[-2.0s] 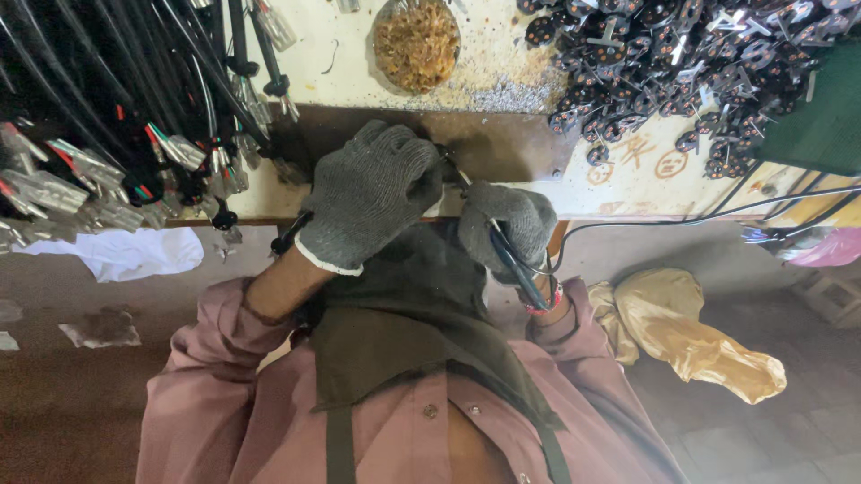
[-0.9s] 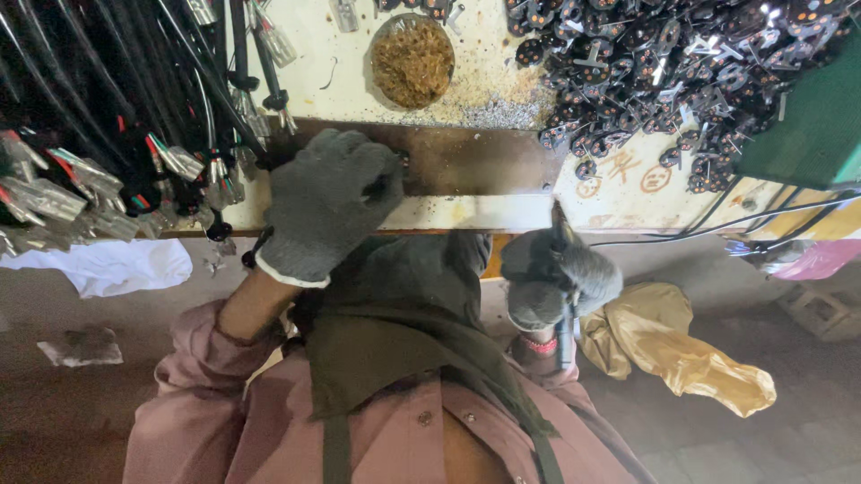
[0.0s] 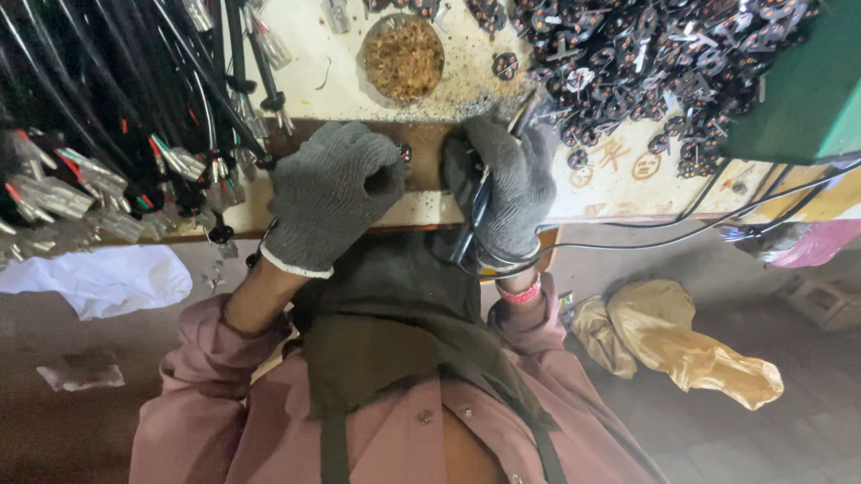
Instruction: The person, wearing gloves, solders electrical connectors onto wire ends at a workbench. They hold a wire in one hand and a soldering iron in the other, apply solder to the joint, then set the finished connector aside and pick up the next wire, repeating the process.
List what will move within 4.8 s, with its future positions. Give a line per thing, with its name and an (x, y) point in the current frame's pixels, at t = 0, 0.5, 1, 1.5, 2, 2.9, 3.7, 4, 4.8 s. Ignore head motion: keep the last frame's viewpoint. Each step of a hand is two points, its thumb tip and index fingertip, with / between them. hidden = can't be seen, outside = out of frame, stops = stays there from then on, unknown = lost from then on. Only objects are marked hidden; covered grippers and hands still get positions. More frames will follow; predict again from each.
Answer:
soldering iron: (487, 181) (474, 168) (506, 224) (534, 205) (520, 194) (483, 217) (490, 231) (502, 232) (531, 217)
black cable with coloured wires: (266, 242) (267, 242) (289, 232) (363, 194) hidden hidden hidden hidden hidden
black cable with coloured wires: hidden hidden hidden hidden hidden (390, 207) (394, 208) (411, 210) (391, 205)
round black connector: (405, 155) (403, 155) (433, 167) hidden hidden hidden hidden hidden hidden
left hand: (397, 166)/(384, 164) (394, 171)/(387, 163) (427, 182)/(417, 174) (435, 170)/(442, 134) outside (403, 215)/(403, 194) (399, 211)/(404, 205) (415, 223)/(418, 216) (412, 197)/(407, 189)
right hand: (455, 152)/(482, 135) (451, 184)/(450, 162) (483, 181)/(488, 174) (515, 171)/(544, 165) (498, 173)/(517, 159) (457, 210)/(476, 183) (432, 222)/(467, 183) (442, 221)/(475, 188) (485, 181)/(526, 173)

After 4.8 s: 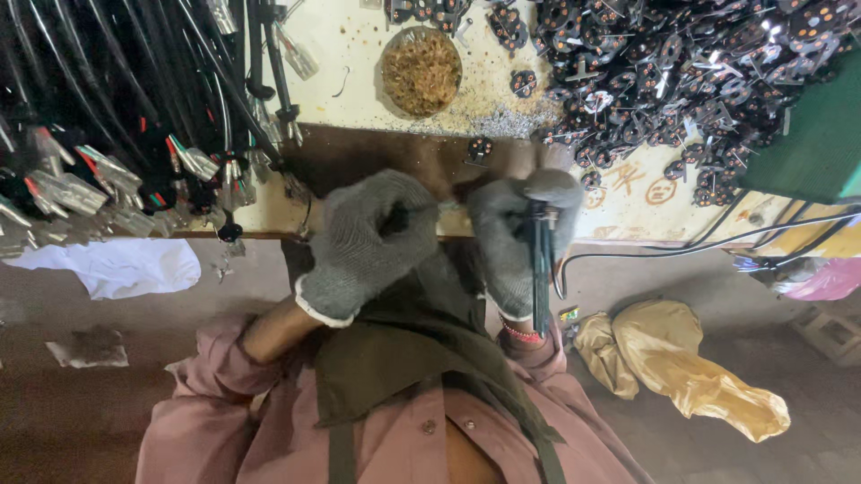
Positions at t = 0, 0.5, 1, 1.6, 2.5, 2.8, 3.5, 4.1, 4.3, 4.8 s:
soldering iron: (541, 235) (516, 225) (518, 259) (478, 263) (495, 252) (499, 252) (496, 247) (545, 246) (527, 250) (530, 233)
black cable with coloured wires: (401, 215) (364, 181) (297, 231) (298, 232) (300, 226) (301, 229) (300, 228) (298, 222) stops
round black connector: (479, 148) (469, 162) (440, 169) (439, 167) (441, 167) (440, 167) (439, 166) (442, 174) stops
left hand: (423, 208)/(417, 200) (393, 177)/(383, 172) (428, 180)/(417, 177) (431, 189)/(428, 171) (438, 184)/(425, 178) (435, 189)/(426, 182) (431, 192)/(425, 180) (435, 187)/(426, 181) (438, 193)/(426, 184) (439, 182)/(425, 180)
right hand: (497, 195)/(538, 191) (468, 182)/(503, 166) (482, 233)/(491, 212) (460, 238)/(468, 218) (466, 236)/(478, 216) (467, 232)/(478, 214) (466, 224)/(475, 211) (520, 221)/(529, 198) (502, 219)/(514, 200) (506, 219)/(503, 193)

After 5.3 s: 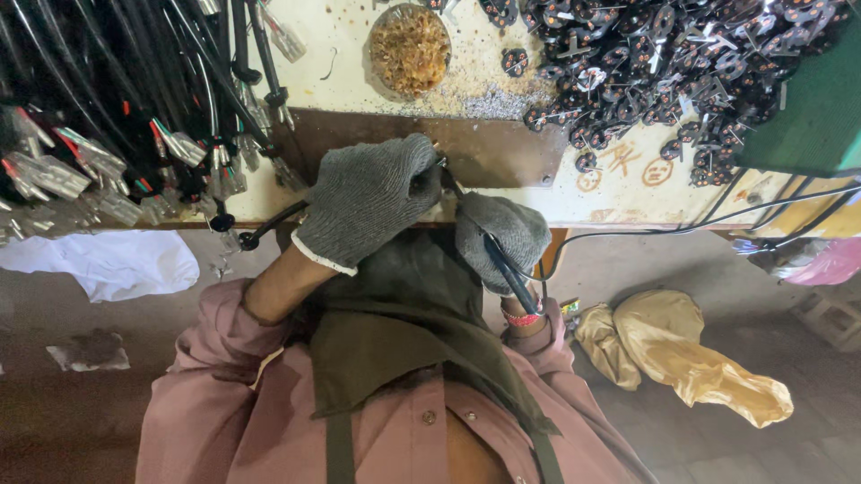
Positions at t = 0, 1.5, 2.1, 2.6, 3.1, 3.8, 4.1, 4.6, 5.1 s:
soldering iron: (491, 245) (545, 218) (487, 211) (475, 246) (507, 228) (507, 218) (502, 234) (518, 217) (540, 221)
black cable with coloured wires: (293, 211) (293, 211) (291, 212) (296, 217) (406, 184) (395, 197) (405, 192) (394, 201) (393, 205)
round black connector: (439, 159) (440, 161) (438, 157) (436, 151) (445, 138) (430, 142) (438, 163) (441, 157) (419, 139)
left hand: (436, 170)/(419, 169) (433, 174)/(421, 169) (440, 183)/(424, 166) (432, 162)/(415, 159) (427, 194)/(426, 152) (424, 192)/(428, 182) (424, 201)/(423, 198) (428, 199)/(424, 197) (423, 201)/(413, 189)
right hand: (462, 227)/(471, 207) (546, 213)/(568, 166) (456, 176)/(481, 160) (443, 210)/(460, 211) (459, 203)/(492, 177) (460, 196)/(500, 166) (452, 196)/(473, 201) (453, 197)/(472, 191) (476, 180)/(537, 168)

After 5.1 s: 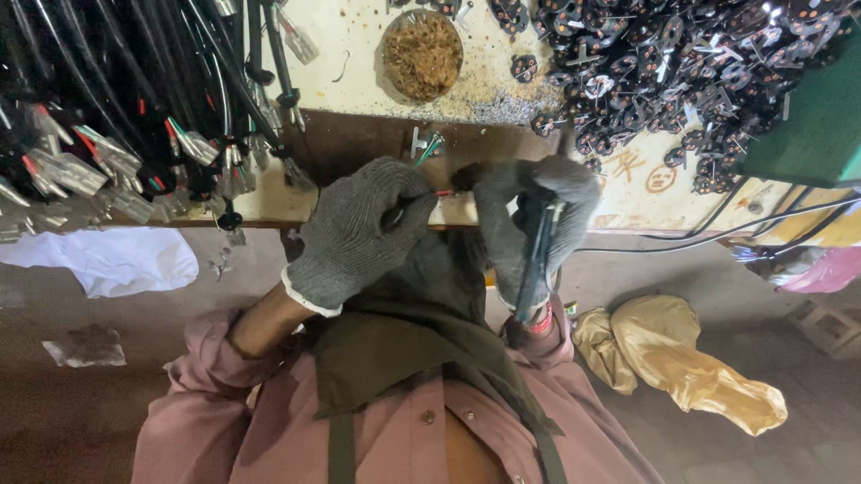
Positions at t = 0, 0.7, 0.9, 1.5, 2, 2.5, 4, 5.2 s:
soldering iron: (546, 226) (522, 215) (515, 216) (522, 218) (488, 216) (486, 208) (491, 244) (498, 239)
black cable with coloured wires: (401, 207) (404, 202) (406, 190) (348, 166) (415, 188) (418, 181) (302, 226) (302, 224)
round black connector: (428, 142) (432, 143) (435, 145) (364, 79) (446, 160) (451, 156) (441, 159) (444, 162)
left hand: (430, 204)/(421, 192) (429, 207)/(419, 192) (433, 182)/(432, 179) (391, 144)/(378, 140) (424, 185)/(426, 164) (437, 181)/(438, 162) (441, 188)/(427, 173) (440, 181)/(428, 169)
right hand: (483, 184)/(544, 173) (460, 200)/(498, 158) (465, 185)/(517, 172) (478, 182)/(514, 164) (466, 172)/(470, 146) (438, 191)/(466, 159) (468, 227)/(475, 212) (467, 224)/(475, 204)

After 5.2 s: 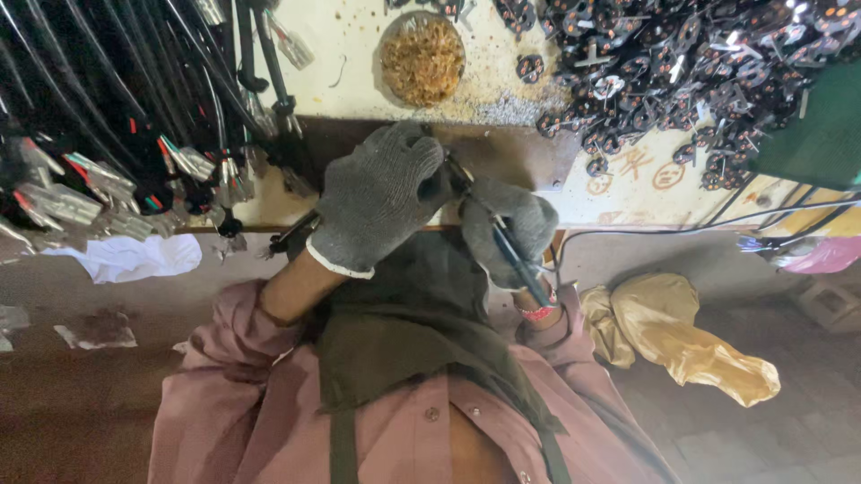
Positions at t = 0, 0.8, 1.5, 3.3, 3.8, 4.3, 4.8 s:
soldering iron: (500, 235) (495, 235) (541, 151) (553, 194) (544, 199) (510, 215) (514, 218)
black cable with coloured wires: (301, 226) (304, 223) (276, 220) (572, 94) hidden hidden hidden
round black connector: (445, 159) (448, 159) (414, 143) hidden hidden hidden hidden
round black connector: (530, 67) (530, 67) (530, 62) hidden (482, 139) stops
left hand: (442, 178)/(430, 166) (442, 169)/(434, 160) (401, 141)/(389, 150) (538, 150)/(602, 18) outside (432, 216)/(428, 197) (422, 208)/(422, 181)
right hand: (470, 219)/(477, 199) (471, 216)/(480, 197) (528, 97)/(545, 76) (534, 174)/(565, 163) (523, 157)/(549, 148) (486, 195)/(500, 176) (514, 201)/(505, 184)

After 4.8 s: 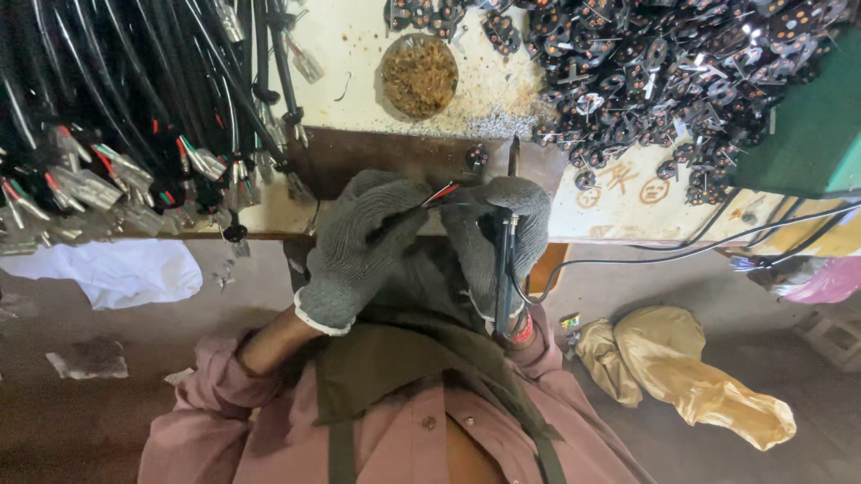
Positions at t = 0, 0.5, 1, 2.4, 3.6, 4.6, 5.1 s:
soldering iron: (509, 235) (512, 255) (515, 237) (517, 230) (485, 264) stops
black cable with coloured wires: (401, 216) (415, 210) (400, 224) (407, 218) (288, 241) (293, 236) (292, 234)
round black connector: (476, 157) (476, 157) (476, 157) (476, 157) (432, 169) (434, 169) (438, 174)
left hand: (419, 221)/(420, 194) (409, 237)/(426, 200) (417, 221)/(413, 203) (434, 213)/(428, 210) (420, 193)/(414, 180) (429, 191)/(423, 175) (424, 186)/(418, 177)
right hand: (508, 218)/(499, 203) (480, 235)/(504, 207) (446, 222)/(496, 183) (456, 214)/(502, 185) (463, 239)/(467, 232) (454, 240)/(462, 226) (450, 241)/(460, 223)

